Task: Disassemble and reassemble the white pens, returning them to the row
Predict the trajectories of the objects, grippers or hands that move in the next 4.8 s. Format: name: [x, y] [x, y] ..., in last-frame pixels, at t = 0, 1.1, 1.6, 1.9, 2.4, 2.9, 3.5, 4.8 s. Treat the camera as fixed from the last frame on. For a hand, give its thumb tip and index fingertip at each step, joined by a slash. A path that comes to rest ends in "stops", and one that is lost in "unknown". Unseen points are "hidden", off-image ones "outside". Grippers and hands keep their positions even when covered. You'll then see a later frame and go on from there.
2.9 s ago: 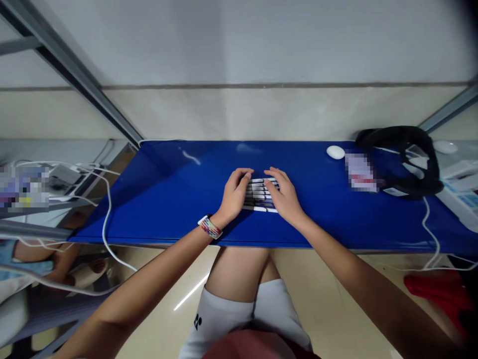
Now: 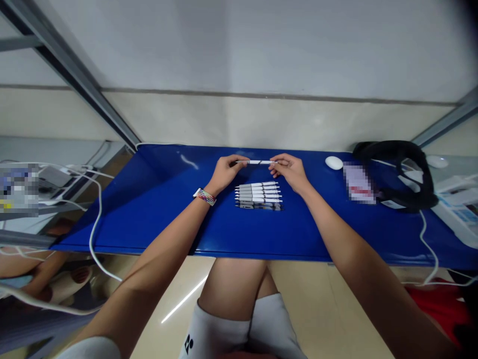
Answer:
left hand: [248, 162]/[251, 161] [250, 161]/[245, 162] [241, 156]/[241, 155] [240, 154]/[239, 159] [237, 149]/[238, 161] [244, 153]/[241, 170] [248, 160]/[246, 152] [249, 156]/[247, 157]
right hand: [270, 163]/[272, 161] [272, 160]/[274, 159] [281, 156]/[281, 155] [289, 153]/[289, 153] [292, 155]/[291, 154] [274, 159]/[275, 158] [274, 158]/[275, 158] [282, 151]/[273, 153]

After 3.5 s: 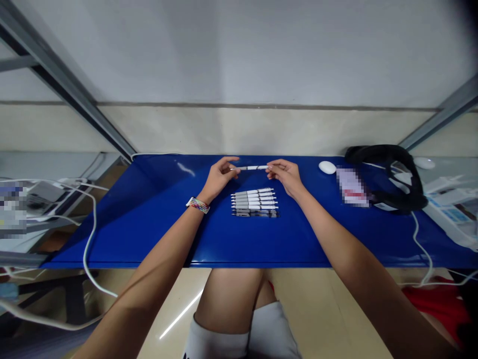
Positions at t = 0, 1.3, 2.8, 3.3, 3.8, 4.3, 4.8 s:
right hand: [268, 166]/[268, 166] [275, 160]/[266, 161] [280, 152]/[275, 158] stops

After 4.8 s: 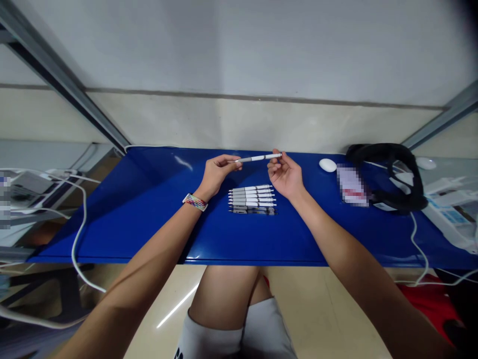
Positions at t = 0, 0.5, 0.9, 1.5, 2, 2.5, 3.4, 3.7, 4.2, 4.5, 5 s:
white pen with grey grip: [258, 158] [258, 157] [256, 158] [258, 158] [252, 164] [252, 182] stops
left hand: [242, 163]/[240, 159] [242, 163]/[240, 159] [241, 163]/[239, 158] [242, 164]/[240, 159] [241, 169]/[237, 164] [243, 186]/[244, 187] [242, 181]/[247, 185] [244, 183]/[247, 188] [247, 181]/[250, 182] [243, 179]/[247, 182] [244, 176]/[249, 185]
right hand: [280, 149]/[275, 152] [280, 150]/[276, 152] [278, 151]/[275, 152] [280, 149]/[273, 153] [266, 164]/[265, 161] [265, 181]/[263, 182] [265, 181]/[262, 184] [266, 182]/[263, 187] [266, 185]/[259, 181] [265, 186]/[259, 183] [261, 184]/[255, 185]

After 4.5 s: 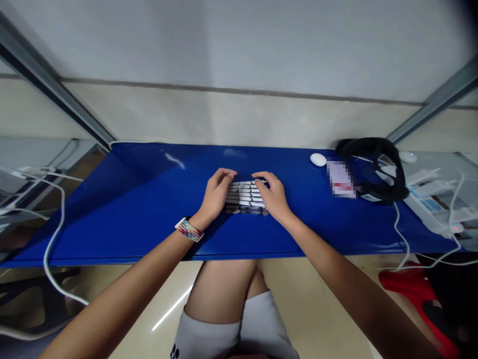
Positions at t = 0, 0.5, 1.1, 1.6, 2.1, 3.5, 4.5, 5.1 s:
dark grey pen: [246, 211] [245, 209] [241, 201] [237, 201] [238, 210] [244, 200] [244, 207] [243, 208]
bunch of white and grey pens: [245, 196] [244, 194] [241, 188] [238, 187] [238, 187] [245, 186] [244, 192] [243, 193]
left hand: [234, 174]/[238, 177] [235, 171]/[240, 180] [230, 162]/[237, 174] [225, 159]/[233, 170] [224, 158]/[231, 167] [232, 169]/[236, 169] [227, 173]/[235, 177] [212, 157]/[213, 157]
right hand: [256, 181]/[250, 178] [252, 179]/[247, 180] [249, 173]/[244, 176] [242, 201]/[233, 199] [244, 213]/[243, 213] [257, 179]/[255, 171] [256, 176]/[249, 177] [265, 156]/[259, 160]

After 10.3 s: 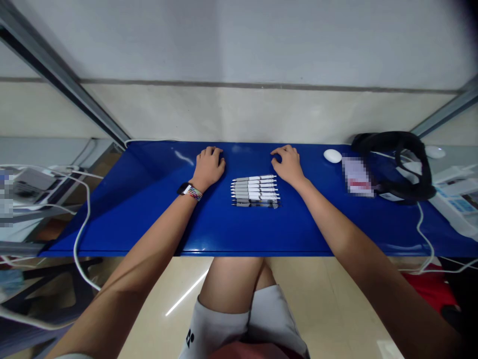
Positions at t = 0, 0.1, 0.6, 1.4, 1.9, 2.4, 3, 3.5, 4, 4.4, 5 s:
dark grey pen: [255, 205] [255, 205] [255, 205] [255, 205] [255, 205] [252, 206] [252, 207] [253, 207] [256, 162] [253, 158] [251, 158]
left hand: [223, 160]/[224, 153] [223, 160]/[224, 152] [224, 160]/[224, 153] [223, 160]/[224, 153] [222, 161]/[224, 154] [223, 161]/[224, 155] [223, 161]/[225, 154] [222, 160]/[224, 154] [239, 150]/[245, 150] [246, 163]/[245, 161] [242, 161]/[241, 159]
right hand: [275, 159]/[270, 155] [275, 159]/[270, 155] [275, 159]/[270, 156] [274, 159]/[270, 156] [257, 173]/[254, 176] [250, 206]/[249, 210] [251, 209]/[252, 208] [252, 209]/[254, 207] [257, 166]/[260, 165] [269, 152]/[271, 157] [269, 156]/[270, 155]

